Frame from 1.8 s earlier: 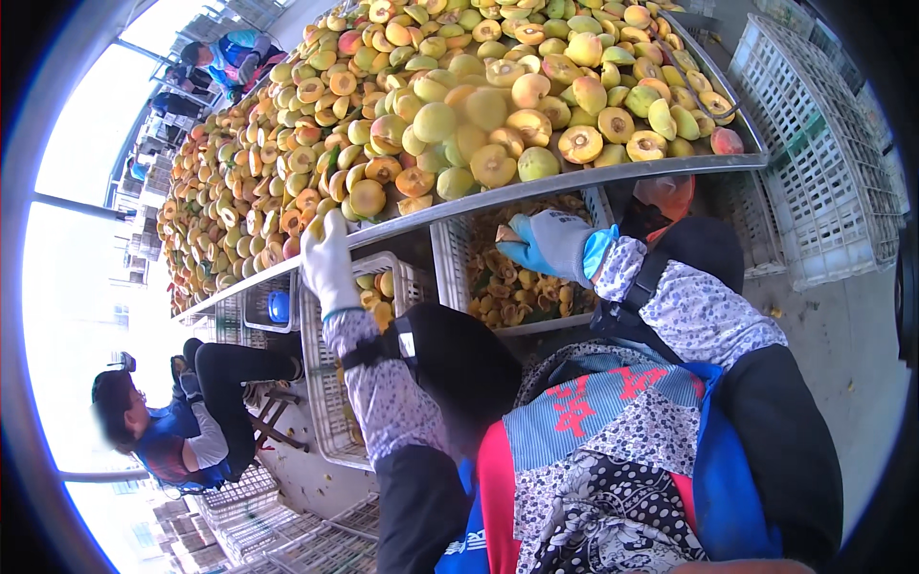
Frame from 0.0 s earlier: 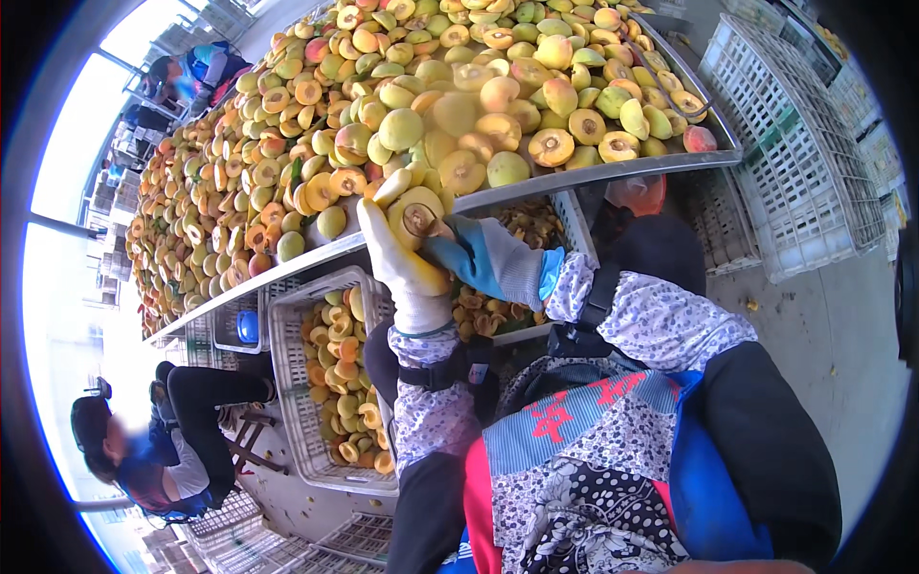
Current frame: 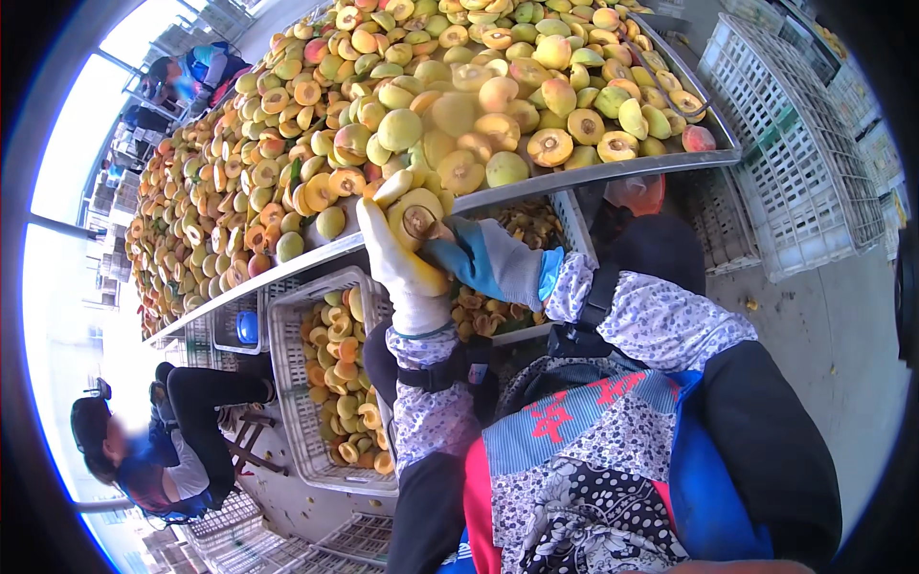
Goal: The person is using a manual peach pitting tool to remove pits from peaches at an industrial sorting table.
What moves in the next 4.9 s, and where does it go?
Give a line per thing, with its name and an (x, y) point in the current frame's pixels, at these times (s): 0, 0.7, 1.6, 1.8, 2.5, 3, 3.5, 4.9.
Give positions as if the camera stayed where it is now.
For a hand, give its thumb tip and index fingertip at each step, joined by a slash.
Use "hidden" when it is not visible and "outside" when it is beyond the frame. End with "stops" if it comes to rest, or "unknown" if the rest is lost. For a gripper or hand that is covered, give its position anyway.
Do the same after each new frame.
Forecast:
metal peach pitting tool: (432, 227) (449, 224) (433, 244) (432, 241) (436, 247) (449, 241) (456, 246) (455, 275)
yellow-green peach half: (415, 217) (410, 218) (415, 233) (414, 231) (420, 236) (433, 230) (438, 236) (453, 247)
left hand: (365, 207)/(391, 178) (378, 205)/(394, 175) (388, 201)/(397, 176) (375, 201)/(386, 173) (381, 206)/(399, 178) (403, 199)/(423, 173) (389, 209)/(412, 180) (414, 208)/(440, 184)
right hand: (429, 247)/(436, 237) (440, 240)/(451, 236) (428, 264)/(435, 264) (430, 259)/(436, 257) (431, 269)/(435, 272) (439, 264)/(447, 279) (453, 265)/(467, 254) (459, 278)/(482, 323)

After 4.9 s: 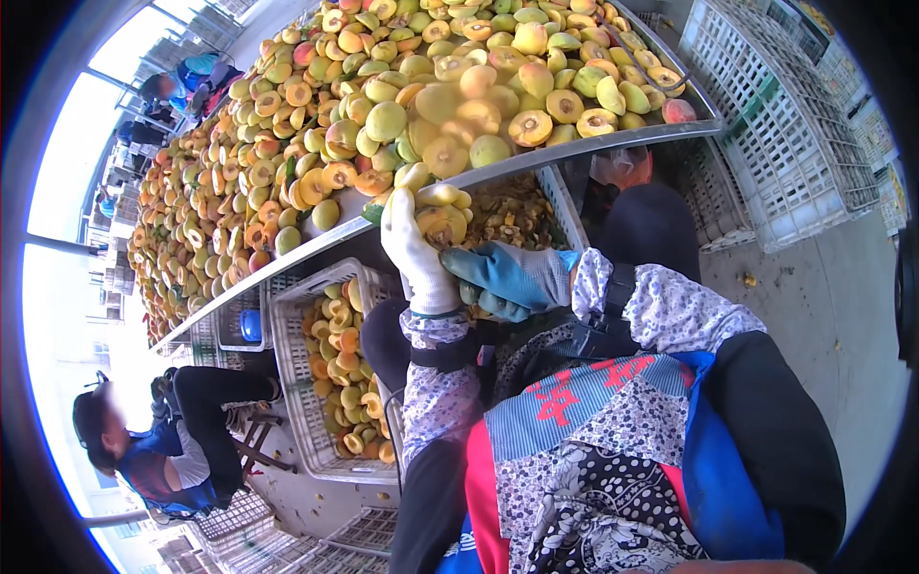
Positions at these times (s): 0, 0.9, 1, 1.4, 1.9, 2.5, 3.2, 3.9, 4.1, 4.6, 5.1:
metal peach pitting tool: (442, 253) (463, 237) (467, 234) (439, 211) (431, 213) (436, 236) (433, 243) (454, 258) (473, 234) (453, 235) (433, 221)
yellow peach half: (316, 184) (316, 184) (312, 188) (352, 186) (423, 199) (427, 223) (435, 231) (398, 238) (318, 289) hidden hidden
orange peach half: hidden hidden hidden hidden (327, 176) (327, 176) (327, 176) (327, 176) (327, 176) (325, 178) (414, 212)
left hand: (399, 191)/(424, 168) (323, 205)/(300, 215) (336, 206)/(309, 213) (319, 184)/(341, 163) (366, 192)/(406, 164) (382, 183)/(422, 170) (395, 181)/(440, 179) (340, 209)/(369, 181) (280, 253)/(297, 241) (340, 201)/(317, 198) (363, 192)/(397, 175)
right hand: (445, 255)/(472, 299) (463, 249)/(480, 238) (465, 251)/(479, 235) (438, 229)/(445, 220) (430, 229)/(434, 225) (431, 247)/(456, 286) (438, 258)/(467, 307) (451, 273)/(475, 292) (471, 242)/(487, 242) (453, 250)/(468, 238) (435, 238)/(445, 229)

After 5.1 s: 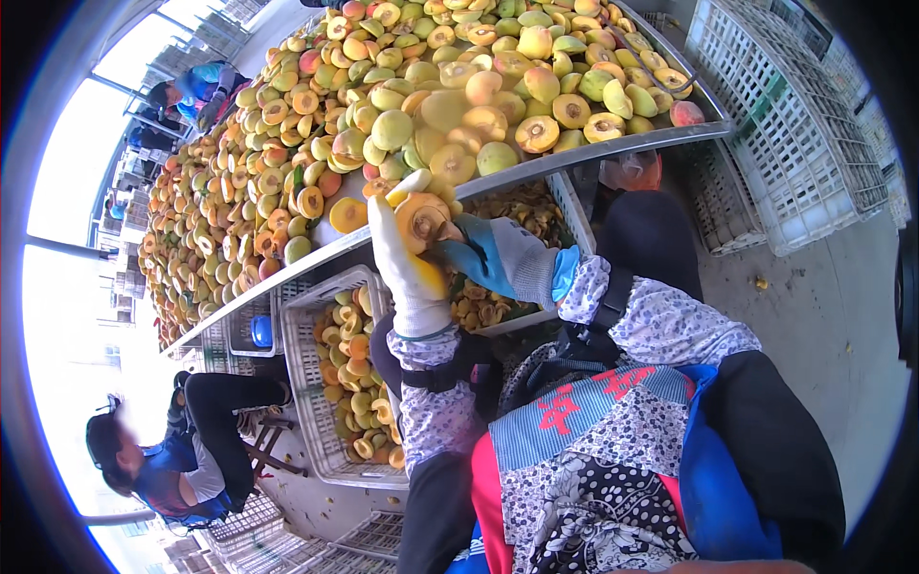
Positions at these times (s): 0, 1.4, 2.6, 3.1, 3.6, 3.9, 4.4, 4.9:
metal peach pitting tool: (442, 230) (452, 256) (474, 224) (454, 223) (444, 235) (447, 244) (445, 252) (439, 249)
orange peach half: (422, 222) (441, 241) hidden hidden hidden hidden hidden hidden
yellow-orange peach half: (347, 215) (347, 215) (347, 215) (345, 191) (428, 222) (428, 232) (438, 244) (436, 236)
left hand: (372, 202)/(406, 184) (402, 209)/(438, 199) (295, 230)/(286, 232) (334, 176)/(334, 166) (376, 204)/(415, 177) (379, 204)/(422, 187) (389, 201)/(438, 196) (380, 210)/(423, 189)
right hand: (444, 248)/(455, 238) (443, 272)/(455, 279) (475, 238)/(491, 232) (451, 245)/(457, 228) (442, 253)/(452, 242) (446, 258)/(458, 245) (442, 272)/(451, 273) (437, 263)/(459, 298)

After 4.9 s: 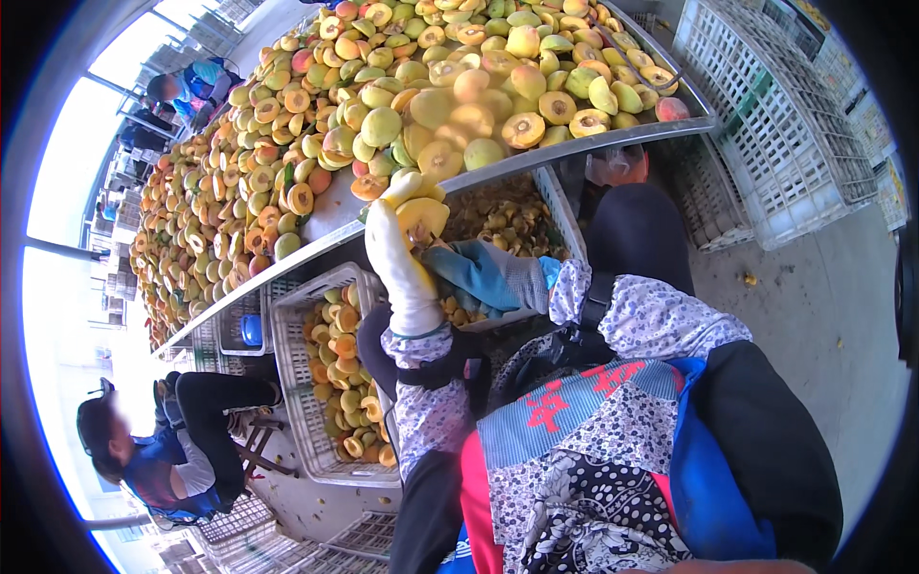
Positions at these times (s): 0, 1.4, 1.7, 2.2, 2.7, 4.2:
metal peach pitting tool: (425, 241) (441, 211) (428, 218) (428, 230) (430, 239) (459, 243)
orange peach half with dark pit: (369, 187) (368, 183) (402, 208) (411, 221) (413, 227) hidden
left hand: (367, 202)/(410, 183) (356, 171)/(352, 161) (353, 186)/(389, 165) (356, 205)/(395, 183) (358, 205)/(402, 192) (374, 152)/(351, 162)
right hand: (423, 255)/(445, 291) (440, 232)/(445, 218) (429, 235)/(435, 223) (425, 248)/(431, 237) (426, 256)/(433, 254) (462, 258)/(478, 245)

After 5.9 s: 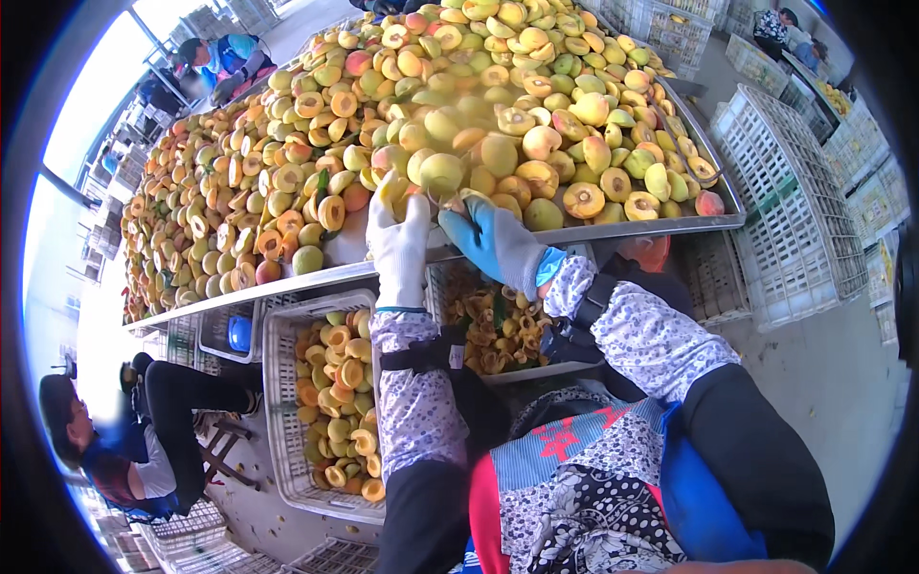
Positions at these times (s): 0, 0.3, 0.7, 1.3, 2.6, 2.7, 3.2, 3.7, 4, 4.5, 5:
metal peach pitting tool: (454, 204) (507, 156) (476, 215) (491, 196) (460, 274) (459, 276) (475, 280) (471, 275) (473, 280) (477, 294) (479, 284)
pale yellow peach half: (393, 195) (378, 216) (407, 211) (447, 227) (449, 256) (453, 256) (479, 259) stops
left hand: (417, 198)/(395, 178) (401, 201)/(375, 190) (382, 193)/(396, 179) (420, 218)/(434, 190) (410, 220)/(444, 221) (421, 218)/(454, 224) (449, 212)/(486, 233) (442, 213)/(483, 233) (455, 219)/(490, 236) (444, 218)/(489, 239) (444, 217)/(486, 223)
right hand: (450, 230)/(454, 210) (503, 170)/(497, 193) (471, 233)/(480, 231) (483, 212)/(492, 210) (454, 286)/(460, 306) (454, 285)/(469, 324) (472, 288)/(487, 341) (480, 288)/(498, 343) (482, 297)/(498, 344) (477, 307)/(486, 332) (482, 295)/(502, 346)

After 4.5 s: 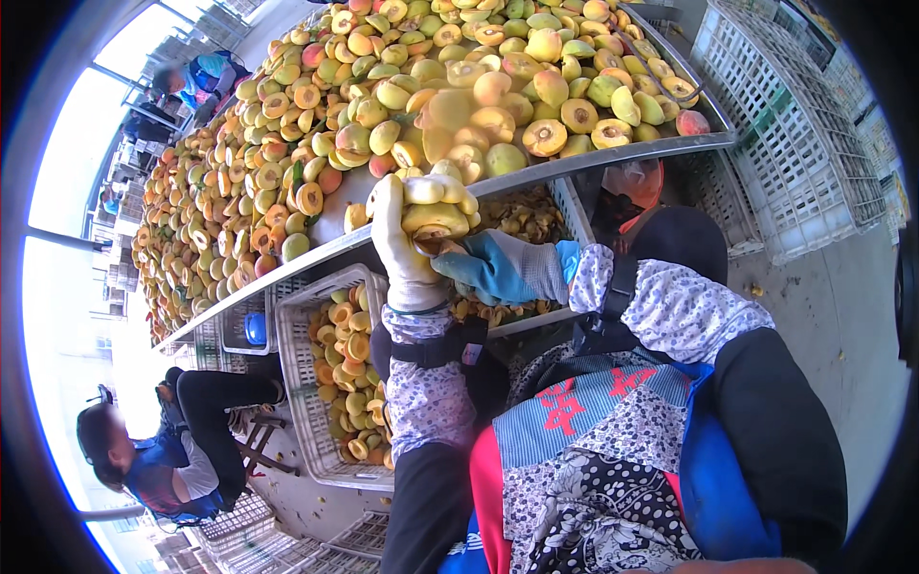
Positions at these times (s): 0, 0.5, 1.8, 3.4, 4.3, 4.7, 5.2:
metal peach pitting tool: (438, 248) (436, 238) (458, 228) (438, 177) (434, 223) (432, 234) (436, 236)
pale yellow-green peach half: (356, 218) (356, 218) (340, 200) (427, 186) (414, 215) (418, 219) (426, 219)
left hand: (383, 179)/(435, 191) (393, 179)/(437, 176) (355, 208)/(341, 193) (401, 179)/(425, 165) (368, 202)/(406, 171) (372, 191)/(415, 178) (372, 190)/(414, 164)
right hand: (435, 262)/(457, 286) (439, 248)/(472, 299) (463, 245)/(473, 228) (437, 202)/(440, 192) (433, 241)/(441, 229) (427, 253)/(439, 264) (428, 241)/(464, 285)

